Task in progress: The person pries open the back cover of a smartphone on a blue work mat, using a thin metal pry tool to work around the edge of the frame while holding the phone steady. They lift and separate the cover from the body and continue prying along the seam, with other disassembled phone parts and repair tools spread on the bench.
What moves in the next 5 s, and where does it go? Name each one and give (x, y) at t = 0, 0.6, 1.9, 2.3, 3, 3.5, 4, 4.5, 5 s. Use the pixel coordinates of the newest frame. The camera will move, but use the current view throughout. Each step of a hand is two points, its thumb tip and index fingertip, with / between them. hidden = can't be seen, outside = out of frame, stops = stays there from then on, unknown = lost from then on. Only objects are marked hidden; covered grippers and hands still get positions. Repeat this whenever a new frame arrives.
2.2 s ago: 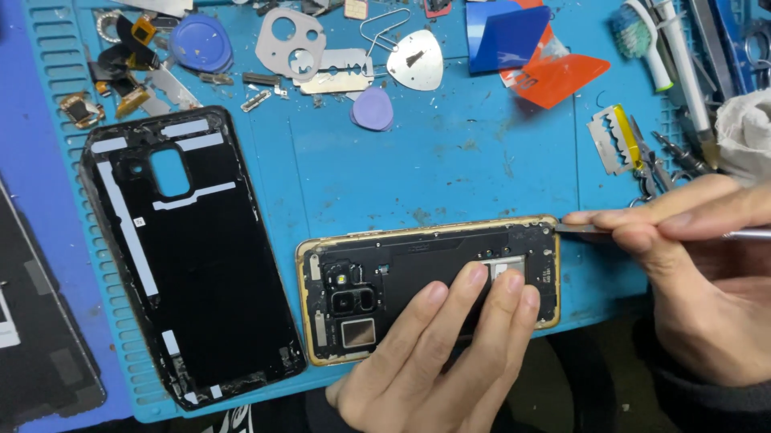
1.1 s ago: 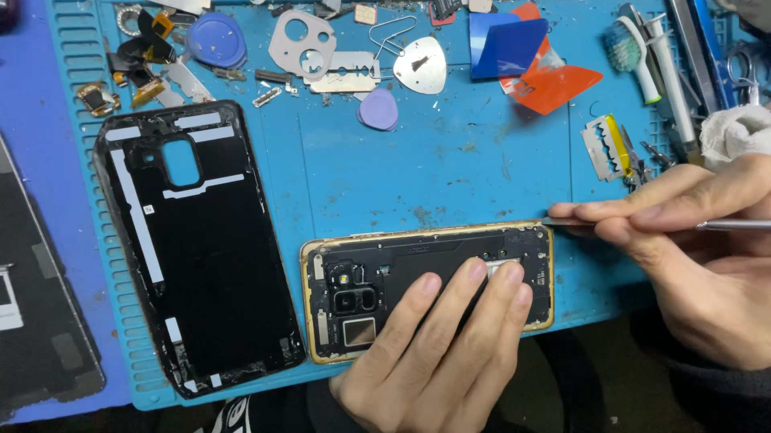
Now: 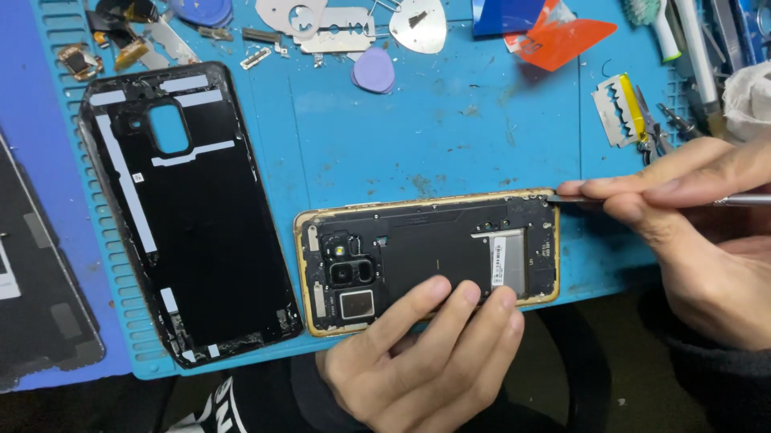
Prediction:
thin metal blade pry tool: (711, 201) (703, 203) (675, 199) (702, 197) (658, 195) (656, 188) (725, 182) (713, 190) (709, 188)
left hand: (497, 319)/(520, 320) (489, 282)/(505, 296) (488, 285)/(506, 301) (490, 285)/(507, 303) (480, 282)/(500, 310) (475, 282)/(498, 302) (476, 284)/(498, 309) (469, 282)/(498, 312) (464, 283)/(495, 309)
right hand: (622, 197)/(661, 177) (615, 199)/(633, 193) (592, 210)/(637, 182) (607, 203)/(638, 197) (578, 210)/(629, 178) (572, 199)/(614, 187) (626, 191)/(649, 169) (617, 195)/(641, 187) (620, 199)/(664, 168)

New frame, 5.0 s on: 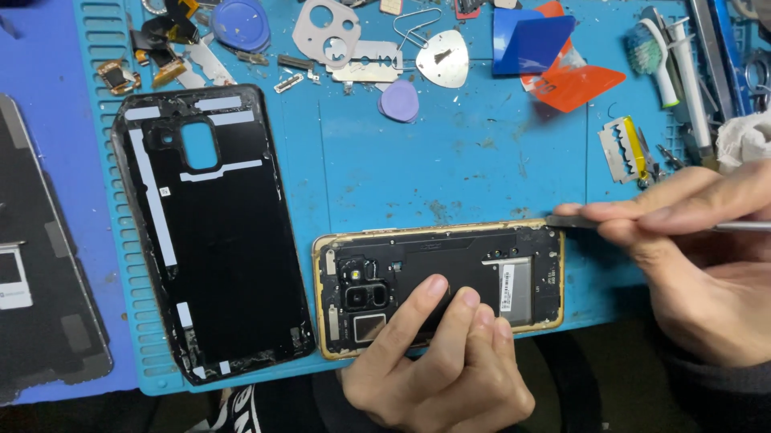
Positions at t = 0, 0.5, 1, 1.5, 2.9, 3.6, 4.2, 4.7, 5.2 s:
thin metal blade pry tool: (711, 225) (714, 229) (706, 231) (705, 235) (721, 246) (707, 246) (710, 253) (711, 252) (706, 247)
left hand: (478, 304)/(509, 332) (483, 305)/(509, 332) (481, 301)/(507, 335) (478, 302)/(506, 335) (486, 322)/(523, 335) (469, 300)/(526, 328) stops
right hand: (627, 230)/(669, 204) (610, 230)/(662, 205) (610, 229)/(661, 212) (611, 225)/(658, 212) (615, 236)/(686, 224) (610, 242)/(668, 226) (611, 243)/(651, 234) (611, 238)/(644, 237) (610, 236)/(662, 228)

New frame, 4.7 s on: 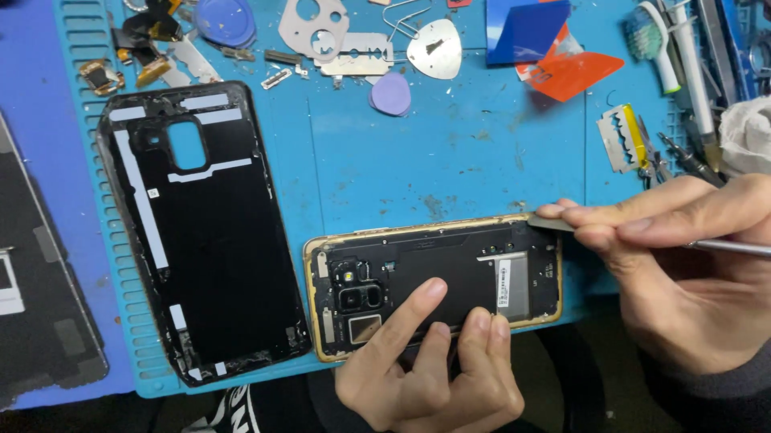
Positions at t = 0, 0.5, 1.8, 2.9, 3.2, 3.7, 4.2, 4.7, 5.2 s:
thin metal blade pry tool: (696, 243) (692, 237) (701, 239) (695, 241) (708, 236) (712, 231) (686, 230) (698, 226) (686, 241)
left hand: (456, 293)/(509, 325) (455, 290)/(507, 324) (460, 295)/(512, 329) (457, 299)/(511, 331) (460, 297)/(511, 330) (455, 297)/(508, 329) (427, 295)/(506, 329) (443, 298)/(505, 331) (470, 305)/(505, 337)
right hand: (596, 229)/(629, 227) (595, 227)/(647, 218) (599, 225)/(664, 215) (594, 231)/(665, 219) (600, 224)/(667, 211) (605, 215)/(661, 208) (589, 226)/(653, 205) (595, 226)/(629, 212) (586, 238)/(614, 227)

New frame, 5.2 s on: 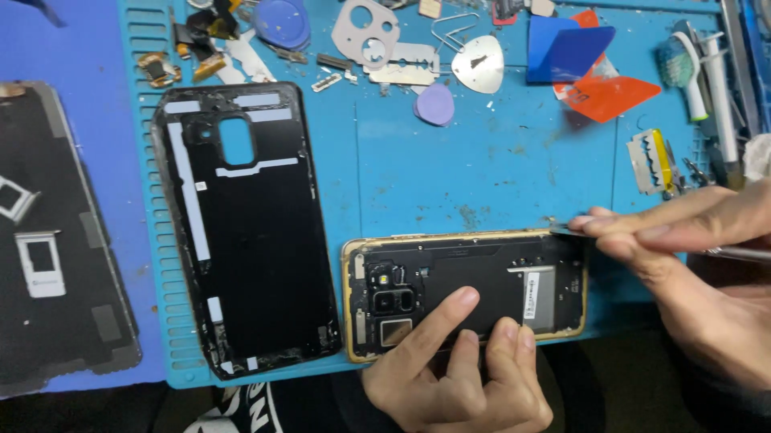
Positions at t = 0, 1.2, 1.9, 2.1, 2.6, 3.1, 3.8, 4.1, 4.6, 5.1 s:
thin metal blade pry tool: (713, 250) (649, 256) (650, 250) (625, 259) (588, 268) (741, 209) (724, 229) (712, 244) (730, 238) (732, 239)
left hand: (497, 304)/(534, 336) (492, 309)/(520, 338) (499, 310)/(511, 341) (499, 303)/(511, 335) (493, 303)/(506, 340) (485, 305)/(522, 333) (465, 309)/(521, 337) (464, 322)/(502, 342) (491, 306)/(533, 337) (476, 308)/(530, 341)
right hand: (613, 245)/(642, 235) (557, 255)/(605, 233) (544, 256)/(592, 239) (525, 258)/(568, 240) (492, 267)/(516, 251) (653, 207)/(706, 192) (631, 227)/(673, 210) (615, 238)/(666, 227) (624, 229)/(658, 235) (628, 229)/(683, 213)

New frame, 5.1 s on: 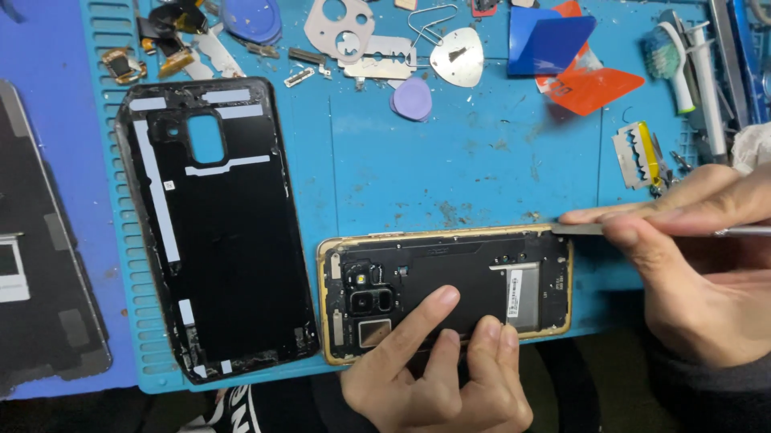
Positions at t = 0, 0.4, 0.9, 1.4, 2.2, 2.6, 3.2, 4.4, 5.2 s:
thin metal blade pry tool: (718, 231) (707, 230) (703, 232) (692, 231) (698, 229) (680, 230) (693, 246) (682, 245) (678, 248)
left hand: (464, 303)/(517, 336) (463, 304)/(516, 331) (475, 305)/(503, 334) (493, 308)/(494, 337) (488, 309)/(497, 334) (488, 313)/(503, 339) (461, 310)/(512, 338) (454, 311)/(516, 341) (446, 307)/(514, 342)
right hand: (616, 222)/(669, 205) (614, 222)/(671, 208) (610, 224)/(658, 215) (608, 226)/(651, 212) (605, 223)/(649, 214) (587, 225)/(630, 213) (595, 231)/(631, 226) (590, 233)/(639, 225) (581, 229)/(624, 240)

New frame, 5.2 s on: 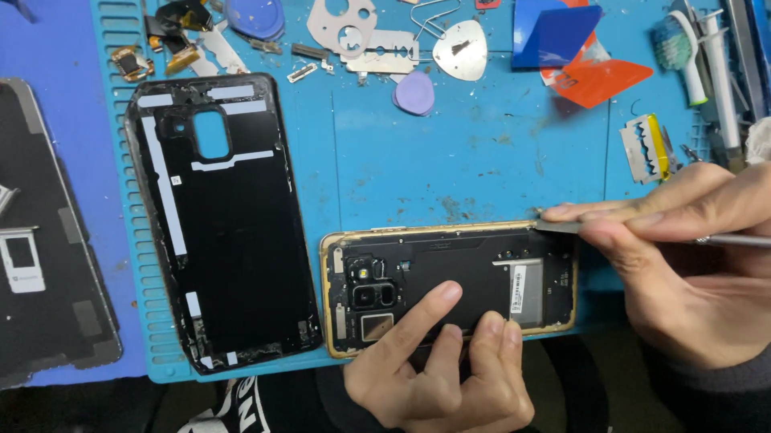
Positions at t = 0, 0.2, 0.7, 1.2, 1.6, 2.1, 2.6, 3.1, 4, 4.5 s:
thin metal blade pry tool: (704, 238) (706, 240) (706, 243) (715, 241) (733, 240) (750, 245) (735, 247) (695, 253) (668, 257) (614, 272)
left hand: (455, 292)/(524, 329) (482, 303)/(524, 331) (459, 299)/(527, 331) (469, 298)/(527, 332) (506, 311)/(512, 335) (504, 313)/(506, 336) (496, 314)/(501, 337) (474, 307)/(527, 341) (480, 305)/(517, 341) (485, 318)/(495, 365)
right hand: (599, 217)/(645, 229) (599, 229)/(635, 221) (603, 231)/(652, 212) (605, 216)/(643, 237) (634, 224)/(642, 231) (642, 219)/(669, 226) (637, 226)/(669, 224) (595, 239)/(625, 239) (553, 248)/(612, 224) (517, 261)/(569, 249)

